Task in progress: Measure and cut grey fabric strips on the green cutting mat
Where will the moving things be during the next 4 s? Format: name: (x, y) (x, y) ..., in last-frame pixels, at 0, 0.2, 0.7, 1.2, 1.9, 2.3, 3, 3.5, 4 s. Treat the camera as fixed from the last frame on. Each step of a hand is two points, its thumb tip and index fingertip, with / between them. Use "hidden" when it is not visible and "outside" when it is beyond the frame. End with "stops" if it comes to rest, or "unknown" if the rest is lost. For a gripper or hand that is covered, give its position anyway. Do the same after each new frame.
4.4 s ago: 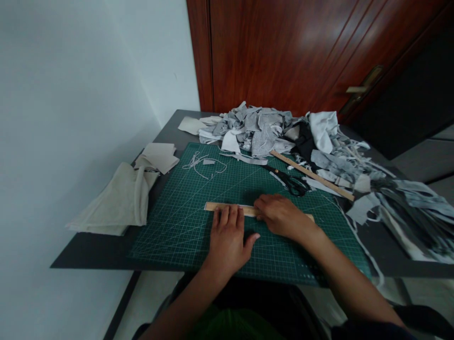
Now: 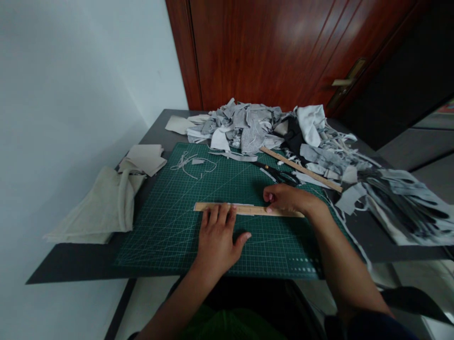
pink tailor's chalk: (270, 196) (268, 197) (251, 199) (252, 198) (252, 196) (245, 197) hidden hidden hidden
left hand: (247, 232)/(237, 207) (246, 232)/(237, 207) (248, 233)/(237, 208) (248, 233)/(241, 211) (249, 228)/(244, 213) (234, 217)/(245, 214) (229, 218)/(244, 217) stops
right hand: (270, 211)/(268, 205) (263, 210)/(265, 206) (247, 209)/(248, 208) (245, 208)/(248, 206) (249, 197)/(244, 202) (245, 197)/(241, 200) (257, 218)/(251, 220) (253, 218)/(247, 219) (248, 217)/(237, 215)

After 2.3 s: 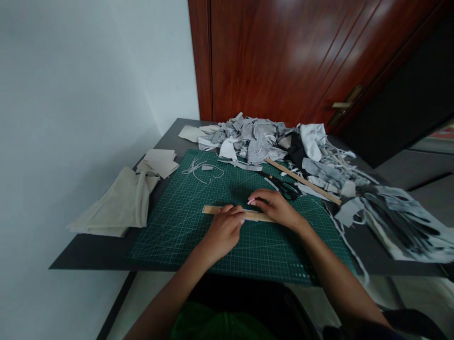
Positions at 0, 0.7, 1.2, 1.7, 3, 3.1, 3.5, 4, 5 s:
pink tailor's chalk: (252, 202) hidden hidden hidden (254, 204) (248, 205) (250, 207) (255, 209) (258, 209)
left hand: (240, 220)/(251, 218) (236, 221)/(250, 221) (236, 221)/(248, 223) (233, 221)/(247, 223) (252, 228)/(250, 217) (255, 228)/(249, 217) (256, 230)/(249, 216) (257, 232)/(250, 217) (258, 233)/(249, 216)
right hand: (252, 202)/(248, 205) (262, 223)/(256, 224) (258, 223)/(252, 223) (253, 222)/(242, 219) (256, 205)/(252, 209) (250, 204)/(247, 208) (250, 206)/(248, 209) (259, 207)/(254, 214) (260, 208)/(258, 213)

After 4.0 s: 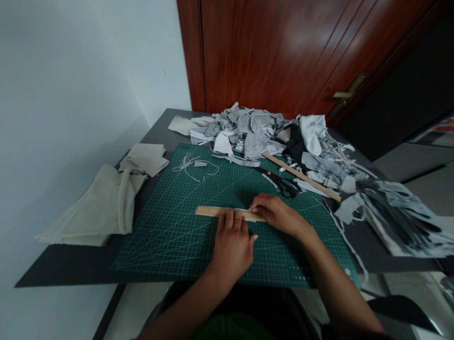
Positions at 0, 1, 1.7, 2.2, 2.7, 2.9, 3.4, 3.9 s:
pink tailor's chalk: (253, 210) (256, 209) (252, 209) (254, 210) (244, 207) (230, 245) (209, 231) (211, 206)
left hand: (255, 234)/(247, 217) (256, 235)/(246, 217) (256, 236)/(245, 217) (257, 237)/(245, 217) (256, 237)/(247, 216) (250, 233)/(250, 219) (247, 228)/(250, 215) (256, 235)/(247, 217)
right hand: (257, 207)/(252, 214) (258, 208)/(256, 213) (255, 207)/(252, 213) (256, 208)/(253, 215) (247, 207)/(244, 209) (236, 248)/(224, 249) (214, 231)/(206, 236) (212, 205)/(210, 210)

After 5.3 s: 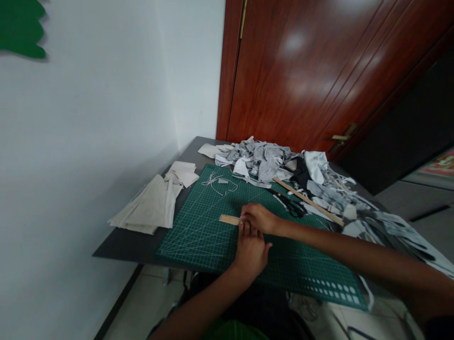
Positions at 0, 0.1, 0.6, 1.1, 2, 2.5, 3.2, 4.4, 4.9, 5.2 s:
wooden ruler: (265, 231) (265, 231) (263, 232) (264, 230) (262, 228) (264, 227) (279, 220) (290, 193) (282, 197) (282, 197)
pink tailor's chalk: (243, 217) (248, 217) (228, 216) (221, 215) (219, 220) (239, 210) (262, 199) stops
grey fabric strip: hidden hidden hidden hidden hidden hidden hidden (233, 201) (248, 205) (250, 194)
left hand: (271, 243)/(259, 225) (271, 243)/(259, 225) (272, 244)/(259, 228) (272, 244)/(260, 228) (272, 245)/(261, 229) (271, 244)/(261, 227) (271, 243)/(262, 225) (264, 211)/(258, 211) (253, 208)/(252, 208) (254, 197)/(252, 188)
right hand: (245, 217)/(244, 222) (251, 218)/(249, 222) (230, 214)/(229, 219) (227, 213)/(222, 220) (222, 219)/(220, 226) (234, 207)/(226, 211) (261, 197)/(259, 197) (276, 202)/(277, 205) (284, 200)/(279, 201) (289, 208)/(286, 199)

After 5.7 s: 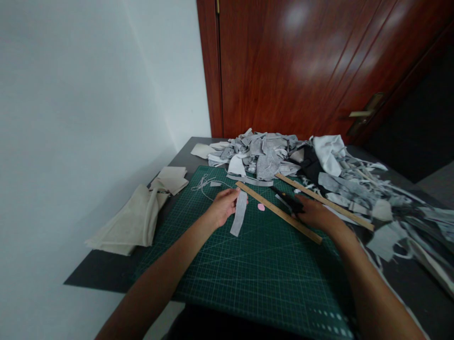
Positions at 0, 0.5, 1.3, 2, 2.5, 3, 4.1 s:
grey fabric strip: (240, 211) (242, 218) (240, 193) (247, 206) (259, 207) (257, 216) (234, 186)
black scissors: (289, 201) (299, 200) (277, 198) (275, 196) (276, 193) (267, 202) (243, 214)
left hand: (243, 188)/(240, 194) (251, 208)/(249, 203) (236, 186)/(235, 182) (246, 195)/(240, 191) (259, 206)/(264, 203) (266, 224)/(260, 227) (235, 184)/(233, 188)
right hand: (295, 214)/(291, 198) (297, 202)/(296, 195) (270, 202)/(272, 197) (258, 211)/(264, 197) (262, 213)/(263, 195) (259, 229)/(255, 211) (250, 230)/(241, 216)

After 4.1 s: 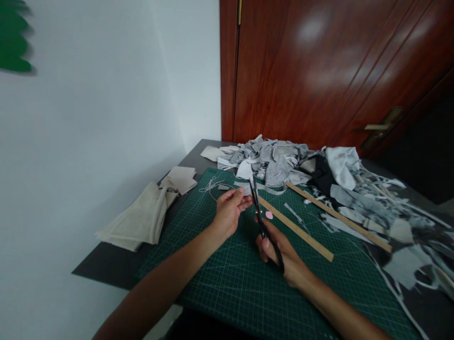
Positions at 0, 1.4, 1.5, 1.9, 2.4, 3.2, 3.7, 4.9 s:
grey fabric strip: (245, 191) (244, 193) (244, 192) (245, 193) (244, 192) (244, 193) (244, 193) (259, 212)
black scissors: (260, 220) (258, 224) (258, 224) (258, 225) (258, 226) (258, 226) (258, 226) (280, 206)
left hand: (247, 189)/(244, 192) (246, 190)/(245, 195) (246, 190)/(246, 195) (246, 190)/(246, 195) (246, 190)/(245, 195) (246, 190)/(245, 195) (246, 190)/(246, 195) (246, 190)/(265, 200)
right hand: (262, 237)/(251, 222) (254, 242)/(249, 222) (254, 243)/(249, 222) (253, 243)/(250, 222) (253, 243)/(250, 222) (251, 243)/(248, 224) (251, 243)/(248, 224) (267, 222)/(274, 205)

